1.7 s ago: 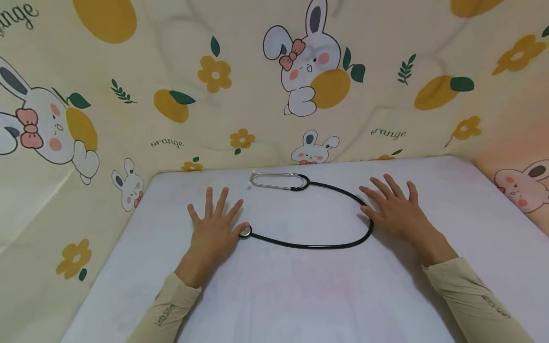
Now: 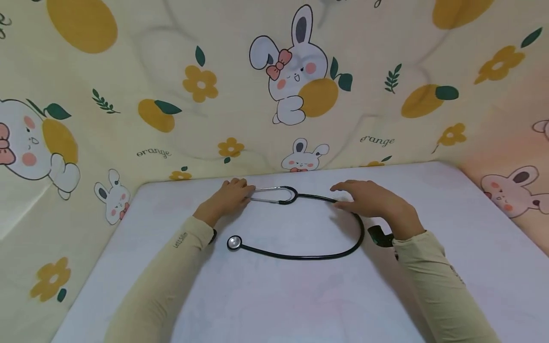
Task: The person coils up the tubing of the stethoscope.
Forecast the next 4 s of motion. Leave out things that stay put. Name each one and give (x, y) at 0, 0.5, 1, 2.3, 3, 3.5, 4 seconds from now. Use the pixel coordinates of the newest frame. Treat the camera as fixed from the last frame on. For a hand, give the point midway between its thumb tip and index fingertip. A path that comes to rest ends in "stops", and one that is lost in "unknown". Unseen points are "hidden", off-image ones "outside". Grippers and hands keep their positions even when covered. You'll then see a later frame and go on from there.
black stethoscope: (298, 194) (291, 209) (285, 193) (294, 187) (288, 172) (277, 158) (282, 170)
left hand: (257, 196) (239, 208) (241, 203) (248, 199) (246, 191) (242, 183) (246, 187)

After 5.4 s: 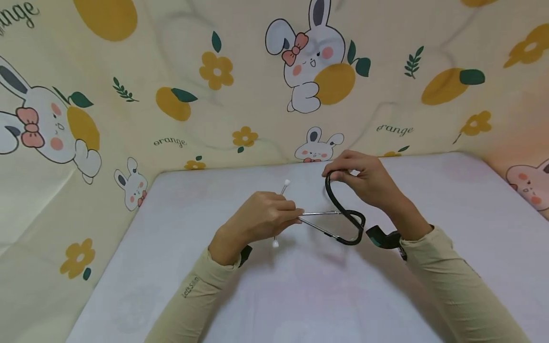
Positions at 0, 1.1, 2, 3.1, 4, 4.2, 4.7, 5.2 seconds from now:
black stethoscope: (343, 213) (328, 184) (280, 163) (276, 164) (312, 196) (318, 203) (327, 213) (326, 200)
left hand: (306, 218) (300, 201) (270, 173) (260, 169) (297, 203) (305, 211) (315, 218) (320, 207)
right hand: (333, 176) (301, 202) (296, 199) (296, 206) (319, 184) (325, 179) (334, 171) (333, 166)

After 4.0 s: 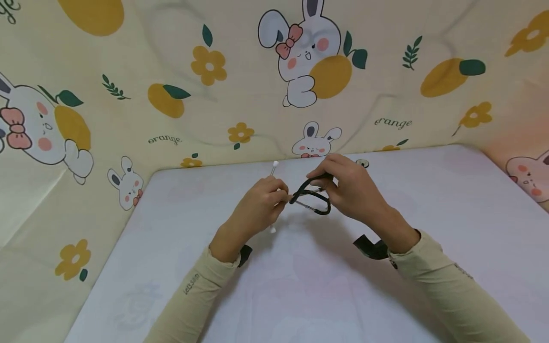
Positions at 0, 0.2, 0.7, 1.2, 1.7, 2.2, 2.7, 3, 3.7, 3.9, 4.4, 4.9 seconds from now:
black stethoscope: (309, 193) (315, 200) (324, 211) (323, 197) (319, 184) (298, 168) (291, 167) (282, 164) (285, 168) (286, 172) (282, 168) (284, 168)
left hand: (294, 200) (302, 208) (312, 216) (317, 204) (304, 195) (287, 172) (283, 170) (282, 170) (277, 169) (280, 171) (272, 169) (275, 171)
right hand: (316, 181) (322, 176) (331, 167) (330, 162) (312, 184) (295, 197) (291, 199) (288, 207) (290, 204) (290, 205) (287, 206) (291, 203)

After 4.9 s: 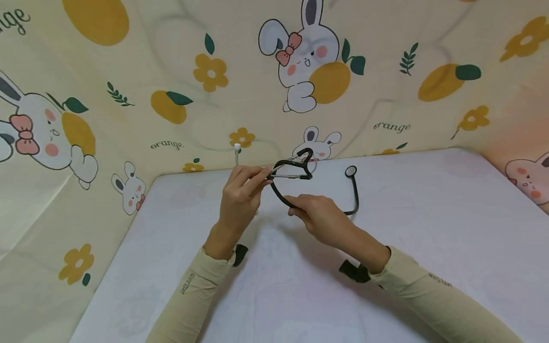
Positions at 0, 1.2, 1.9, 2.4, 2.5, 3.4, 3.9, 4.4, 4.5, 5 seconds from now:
black stethoscope: (285, 171) (294, 190) (318, 208) (323, 208) (324, 208) (297, 178) (279, 170) (274, 167) stops
left hand: (276, 174) (289, 187) (315, 213) (322, 214) (322, 214) (291, 183) (275, 172) (270, 167) (269, 167) (273, 170)
right hand: (291, 206) (310, 191) (317, 181) (316, 185) (316, 185) (311, 188) (291, 212) (287, 213) (286, 214) (285, 221)

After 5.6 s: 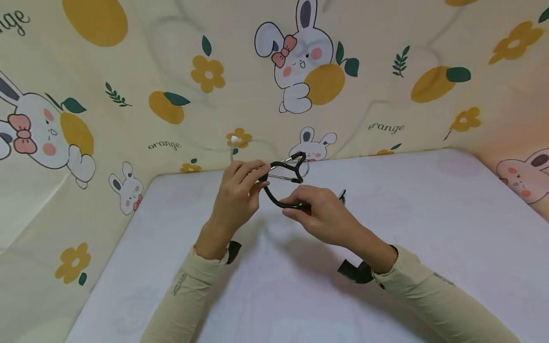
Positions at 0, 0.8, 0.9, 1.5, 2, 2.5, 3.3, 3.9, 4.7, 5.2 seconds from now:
black stethoscope: (276, 171) (284, 184) (288, 188) (304, 199) (317, 207) (312, 201) (303, 189) (292, 180) (273, 168) (265, 165)
left hand: (274, 173) (283, 185) (286, 188) (301, 205) (316, 213) (313, 206) (303, 192) (292, 184) (272, 170) (263, 166)
right hand: (287, 211) (301, 196) (304, 193) (314, 177) (315, 176) (311, 179) (308, 182) (311, 183) (301, 195) (298, 198)

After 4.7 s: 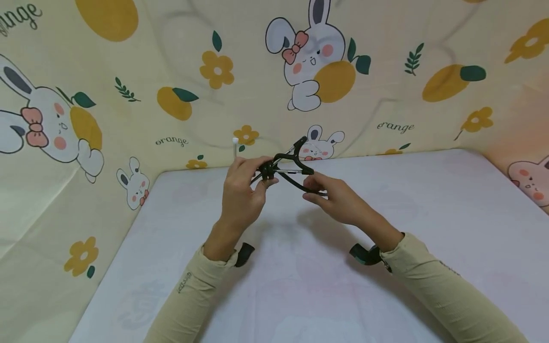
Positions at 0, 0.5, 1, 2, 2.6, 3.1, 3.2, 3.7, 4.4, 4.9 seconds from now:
black stethoscope: (281, 166) (274, 163) (274, 165) (293, 181) (316, 197) (330, 209) (330, 207) (324, 208) (312, 189) (298, 181)
left hand: (281, 168) (272, 164) (272, 165) (290, 180) (312, 197) (328, 212) (327, 211) (322, 207) (308, 191) (300, 182)
right hand: (309, 194) (306, 196) (300, 208) (310, 194) (322, 179) (323, 180) (323, 178) (320, 185) (321, 178) (310, 198)

